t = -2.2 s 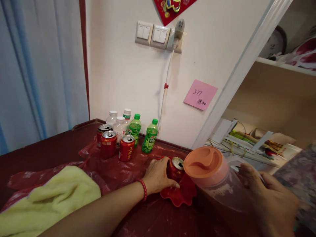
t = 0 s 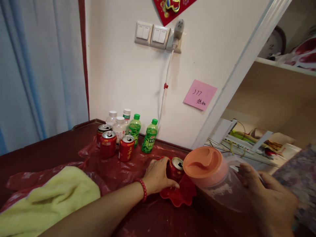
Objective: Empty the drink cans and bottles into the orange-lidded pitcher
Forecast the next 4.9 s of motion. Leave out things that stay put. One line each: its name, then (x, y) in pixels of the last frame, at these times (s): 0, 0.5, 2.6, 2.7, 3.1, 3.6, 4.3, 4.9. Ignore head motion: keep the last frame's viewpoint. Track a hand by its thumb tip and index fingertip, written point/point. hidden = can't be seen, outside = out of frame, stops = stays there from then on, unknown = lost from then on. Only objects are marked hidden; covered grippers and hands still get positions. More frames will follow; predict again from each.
orange-lidded clear pitcher: (221, 186) (221, 185) hidden (216, 181) stops
left hand: (179, 189)/(171, 166) (179, 189)/(171, 166) (173, 179)/(171, 163) (173, 177)/(171, 161) (174, 178)/(172, 162) (174, 177)/(171, 161) (172, 175)/(170, 160) (174, 177)/(171, 162)

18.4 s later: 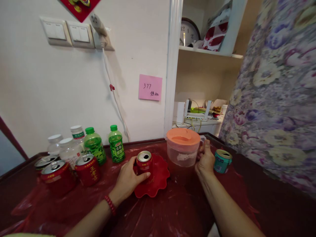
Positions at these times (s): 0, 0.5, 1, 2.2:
red drink can: (144, 165) (146, 163) (149, 162) (152, 180)
left hand: (149, 171)/(143, 159) (151, 168)/(142, 155) (156, 165)/(146, 153) (158, 188)/(149, 164)
right hand: (207, 138)/(202, 151) (202, 139)/(196, 144) (223, 129)/(216, 129) unknown

